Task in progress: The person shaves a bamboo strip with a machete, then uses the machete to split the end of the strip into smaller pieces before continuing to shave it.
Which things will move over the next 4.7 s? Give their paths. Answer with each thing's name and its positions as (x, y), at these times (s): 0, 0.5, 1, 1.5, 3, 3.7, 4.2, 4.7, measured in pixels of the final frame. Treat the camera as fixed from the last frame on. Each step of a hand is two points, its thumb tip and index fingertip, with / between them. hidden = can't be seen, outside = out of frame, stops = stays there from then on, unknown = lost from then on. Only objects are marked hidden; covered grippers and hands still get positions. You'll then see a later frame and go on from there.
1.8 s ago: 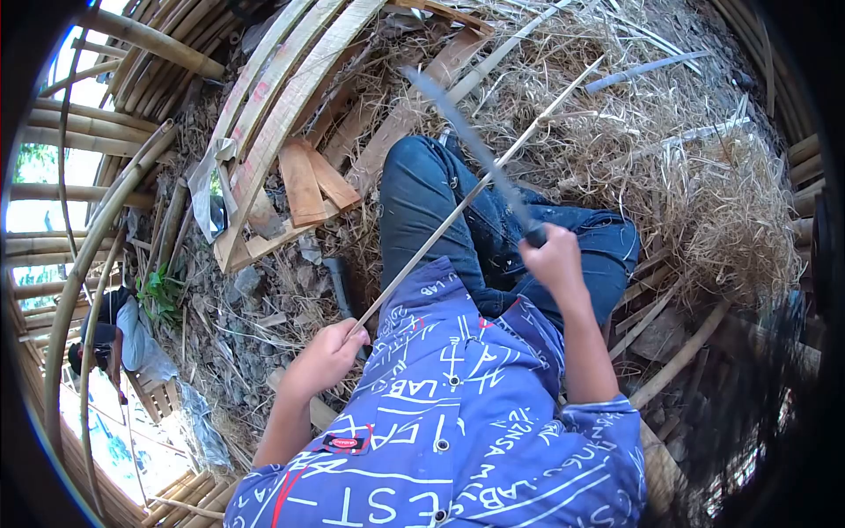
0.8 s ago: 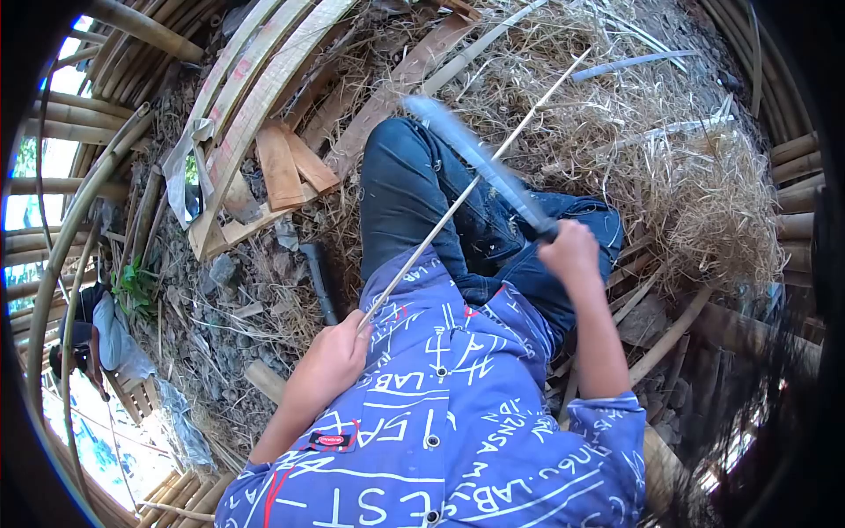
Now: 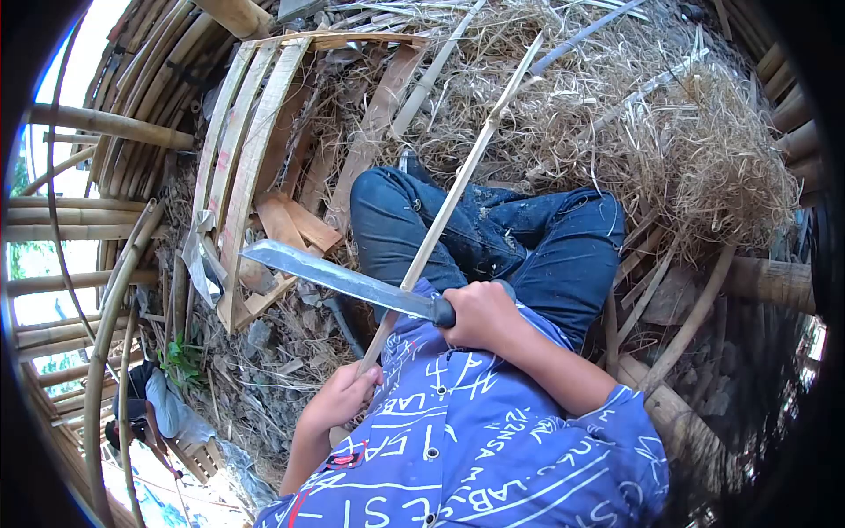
machete with dark handle: (363, 288) (472, 176) (382, 267) (489, 134) (466, 155) (429, 210) (472, 145) (408, 227)
long pale bamboo strip: (453, 198) (457, 212) (457, 199) (463, 189) (467, 195) stops
left hand: (375, 368)/(380, 381) (393, 371)/(400, 381) (385, 364)/(387, 378) (388, 362)/(388, 377) (385, 360)/(384, 380) (390, 362)/(390, 378) stops
right hand: (447, 316)/(457, 307) (538, 224)/(548, 220) (474, 284)/(480, 274) (545, 188)/(553, 186) (523, 208)/(533, 204) (507, 237)/(511, 229) (535, 188)/(540, 182) (493, 262)/(499, 254)

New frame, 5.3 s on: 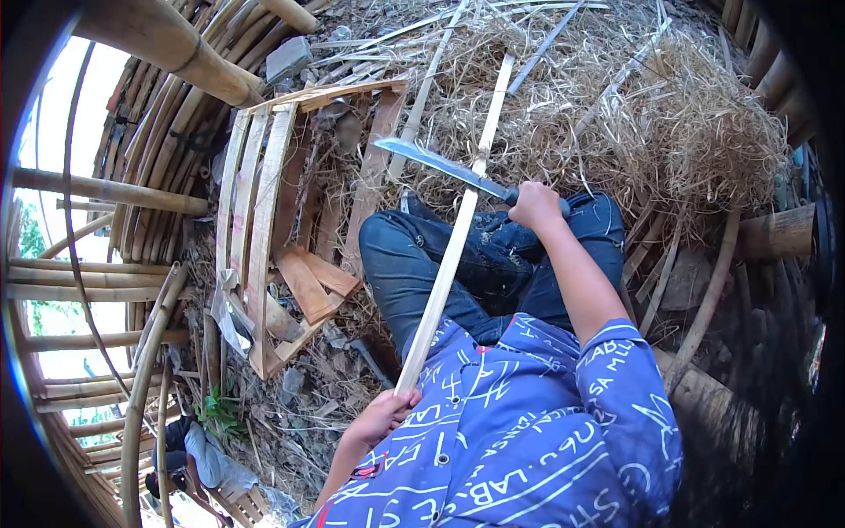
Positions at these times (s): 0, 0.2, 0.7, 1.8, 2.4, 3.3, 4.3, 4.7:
machete with dark handle: (456, 170) (454, 177) (478, 149) (360, 251) (397, 192) (404, 176) (431, 158) (340, 237)
long pale bamboo strip: (463, 220) (455, 224) (455, 224) (318, 283) (290, 356) (388, 283) (387, 255) (402, 245)
left hand: (412, 388)/(413, 401) (406, 388)/(408, 401) (405, 393)/(410, 397) (274, 404)/(259, 398) (315, 460)/(282, 458) (365, 474)/(332, 468) (324, 471)/(291, 450) (350, 476)/(309, 459)
right hand: (520, 204)/(526, 196) (512, 220)/(519, 215) (530, 201)/(536, 195) (431, 331)/(454, 332) (472, 311)/(496, 316) (477, 273)/(504, 282) (494, 229)/(520, 246) (459, 281)/(490, 276)

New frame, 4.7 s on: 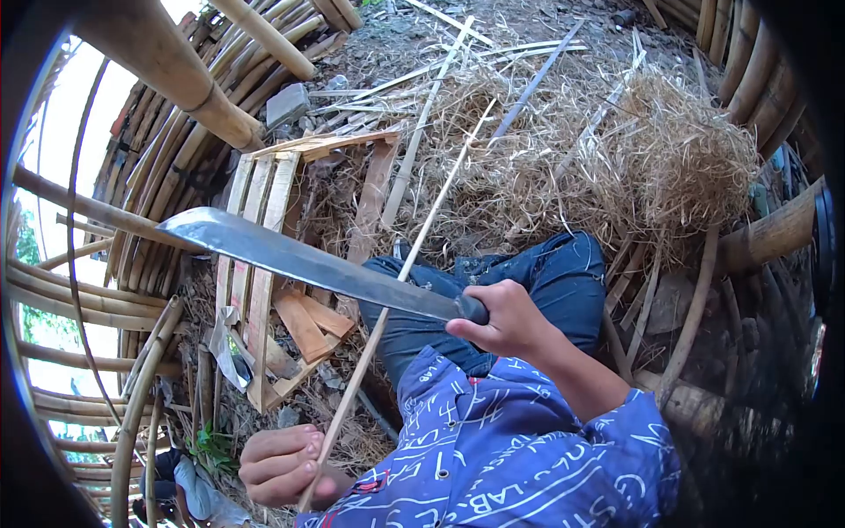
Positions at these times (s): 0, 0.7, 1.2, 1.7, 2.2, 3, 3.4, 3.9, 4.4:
machete with dark handle: (343, 277) (342, 262) (412, 185) (362, 212) (407, 183) (350, 212) (436, 166) (346, 251) (418, 168)
long pale bamboo strip: (399, 281) (404, 273) (386, 272) (389, 269) (393, 265) (384, 261) (396, 265) (396, 254) (398, 252)
left hand: (354, 480)/(318, 462) (250, 444)/(232, 448) (313, 463)/(285, 442) (310, 467)/(283, 444) (299, 463)/(275, 437) (291, 460)/(271, 434) (259, 416)/(246, 427) (300, 472)/(291, 446) (291, 442)/(284, 430)
right hand: (448, 314)/(475, 310) (444, 304)/(463, 305) (464, 240)/(489, 260) (440, 255)/(465, 271) (460, 236)/(482, 263) (432, 266)/(451, 265) (482, 233)/(491, 237) (453, 268)/(456, 260) (472, 245)/(476, 242)

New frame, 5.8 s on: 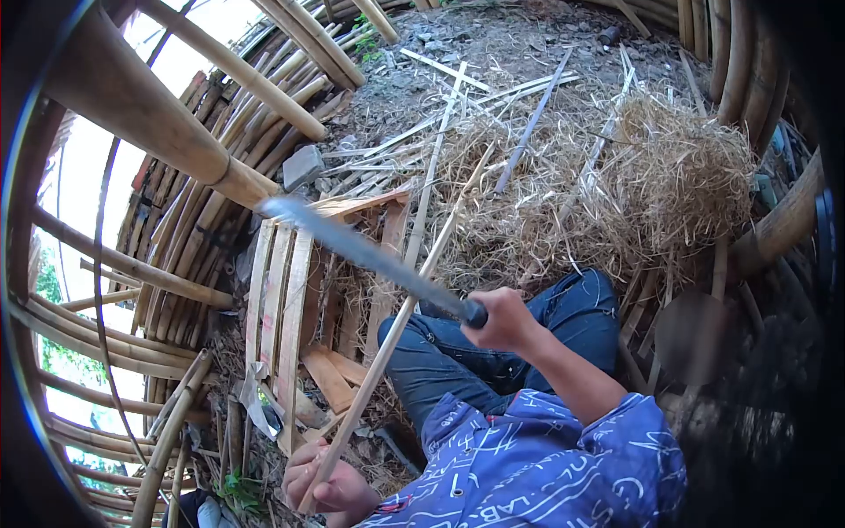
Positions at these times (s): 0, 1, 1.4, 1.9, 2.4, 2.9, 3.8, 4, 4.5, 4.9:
machete with dark handle: (387, 267) (460, 217) (420, 227) (472, 213) (353, 317) (435, 222) (461, 212) (463, 215) (487, 250) (393, 282)
long pale bamboo strip: (404, 313) (396, 316) (403, 317) (407, 326) (412, 309) (402, 306) (389, 311) (392, 325) (382, 340) (383, 340)
left hand: (323, 487)/(313, 461) (333, 483)/(316, 459) (328, 476)/(311, 453) (347, 478)/(320, 455) (343, 481)/(319, 455) (330, 460)/(309, 439) (302, 486)/(282, 456) (295, 495)/(291, 484) (313, 498)/(295, 467) (317, 487)/(298, 461)
right hand: (467, 317)/(470, 308) (494, 271)/(496, 268) (471, 305)/(475, 300) (504, 265)/(508, 264) (459, 314)/(459, 305) (477, 285)/(481, 282) (483, 278)/(491, 279) (483, 290)/(491, 295) (498, 328)/(502, 328) (451, 360)/(461, 356)

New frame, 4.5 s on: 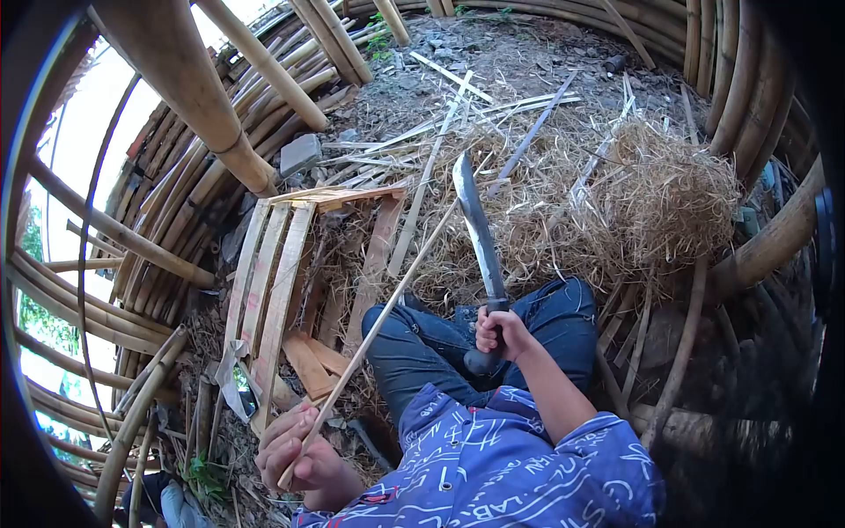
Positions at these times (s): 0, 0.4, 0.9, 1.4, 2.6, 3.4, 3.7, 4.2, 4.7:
machete with dark handle: (482, 244) (393, 262) (457, 238) (372, 244) (438, 231) (428, 234) (445, 239) (425, 279) (431, 240)
long pale bamboo strip: (388, 308) (390, 306) (358, 341) (363, 319) (375, 315) (355, 320) (364, 327) (360, 323) (359, 338)
left hand: (305, 466)/(286, 435) (311, 454)/(290, 428) (272, 503)/(255, 475) (259, 497)/(243, 470) (250, 515)/(284, 491) outside/(244, 514) outside (214, 507)/(237, 499) outside/(264, 523)
right hand: (486, 319)/(490, 320) (442, 342)/(451, 340) (472, 282)/(476, 282) (439, 311)/(447, 307) (455, 305)/(464, 306) (458, 301)/(465, 301) (459, 316)/(465, 321) (443, 341)/(455, 341) (470, 276)/(474, 276)

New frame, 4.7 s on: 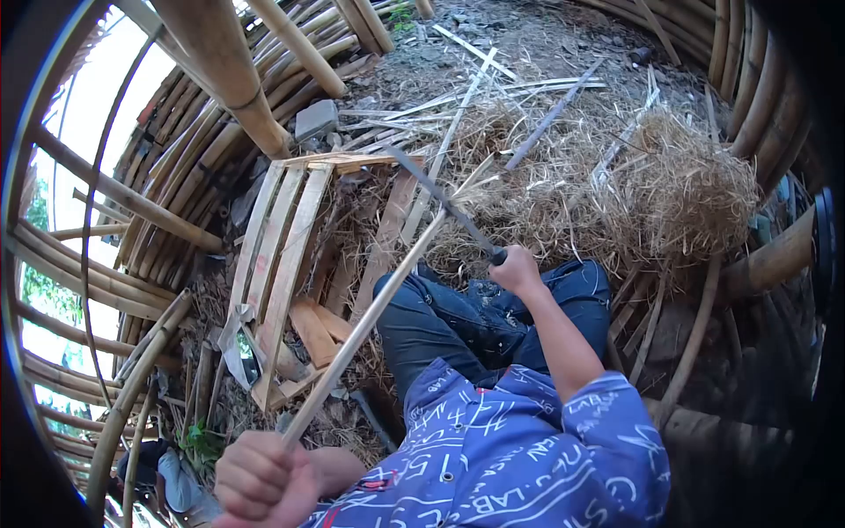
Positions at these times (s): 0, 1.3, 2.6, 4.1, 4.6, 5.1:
machete with dark handle: (452, 209) (364, 257) (353, 289) (316, 319) (395, 249) (295, 378)
long pale bamboo strip: (383, 298) (374, 293) (326, 327) (352, 318) (365, 308) (363, 320)
left hand: (208, 520)/(265, 504) (179, 492)/(236, 490) (192, 466)/(239, 461) (208, 478)/(255, 482) (203, 480)/(254, 477) (211, 490)/(263, 486)
right hand: (490, 248)/(493, 248) (453, 287)/(453, 280) (429, 333)/(435, 328) (407, 360)/(416, 354) (454, 318)/(461, 317) (405, 376)/(406, 362)

